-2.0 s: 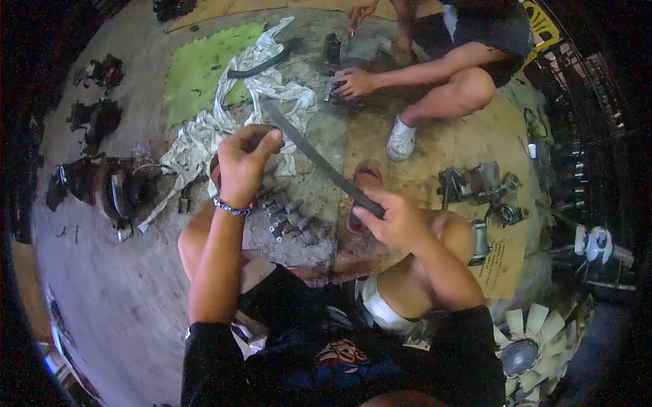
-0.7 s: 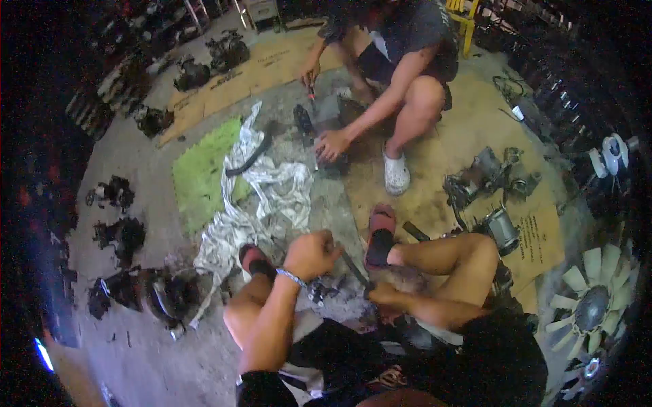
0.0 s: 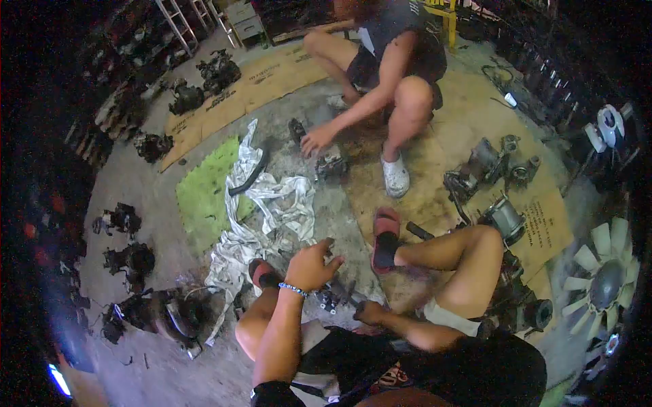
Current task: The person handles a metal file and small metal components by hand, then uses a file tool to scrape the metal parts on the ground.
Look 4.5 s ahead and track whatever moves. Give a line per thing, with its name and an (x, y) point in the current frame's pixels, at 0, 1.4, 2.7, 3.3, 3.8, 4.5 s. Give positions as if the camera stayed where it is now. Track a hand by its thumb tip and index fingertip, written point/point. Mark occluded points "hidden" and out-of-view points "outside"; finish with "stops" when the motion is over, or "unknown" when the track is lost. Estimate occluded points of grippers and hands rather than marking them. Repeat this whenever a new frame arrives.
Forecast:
left hand: (340, 259)/(330, 243) (343, 266)/(331, 249) (343, 266)/(331, 251) (343, 269)/(331, 251) (332, 277)/(321, 256) (331, 273)/(316, 254)

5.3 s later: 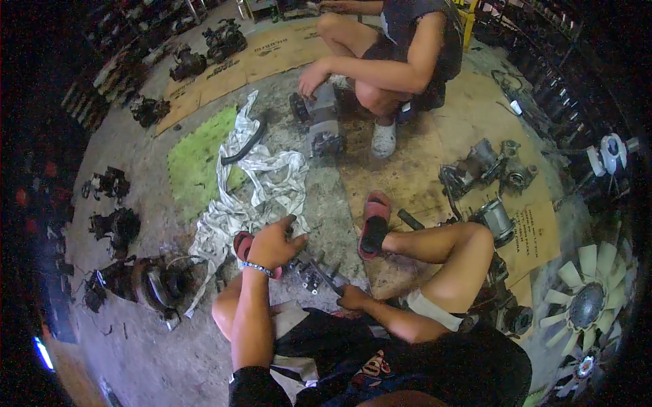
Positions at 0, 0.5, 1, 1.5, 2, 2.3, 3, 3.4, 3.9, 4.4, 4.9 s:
long dark metal file: (322, 274) (322, 275) (321, 275) (329, 281) (317, 273) (320, 270) (334, 284) (376, 254) (370, 252) (363, 249) (363, 250)
left hand: (304, 238)/(292, 219) (308, 240)/(297, 219) (309, 242)/(297, 221) (337, 279)/(338, 252) outside/(390, 401) outside/(396, 396) outside (337, 404)/(321, 382) (321, 369)/(297, 342) (323, 366)/(291, 340) (299, 380)/(257, 356)
right hand: (338, 302)/(339, 295) (338, 303)/(341, 297) (338, 304)/(341, 299) (334, 297)/(336, 290) (336, 299)/(339, 294) (336, 297)/(338, 292) (343, 301)/(348, 288) (380, 273)/(381, 258) (371, 274)/(373, 262) stops

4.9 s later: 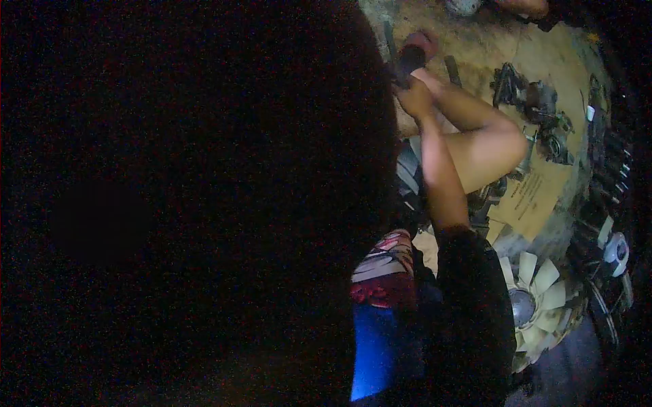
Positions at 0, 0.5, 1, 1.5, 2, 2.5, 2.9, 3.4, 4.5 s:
long dark metal file: (394, 59) (394, 55) (396, 59) (385, 59) (380, 71) stops
right hand: (395, 87)/(397, 77) (392, 86)/(399, 80) (396, 89)/(402, 73) (385, 92)/(393, 85) (388, 102)/(391, 95) (388, 101)/(393, 103) (385, 102)/(390, 93) stops

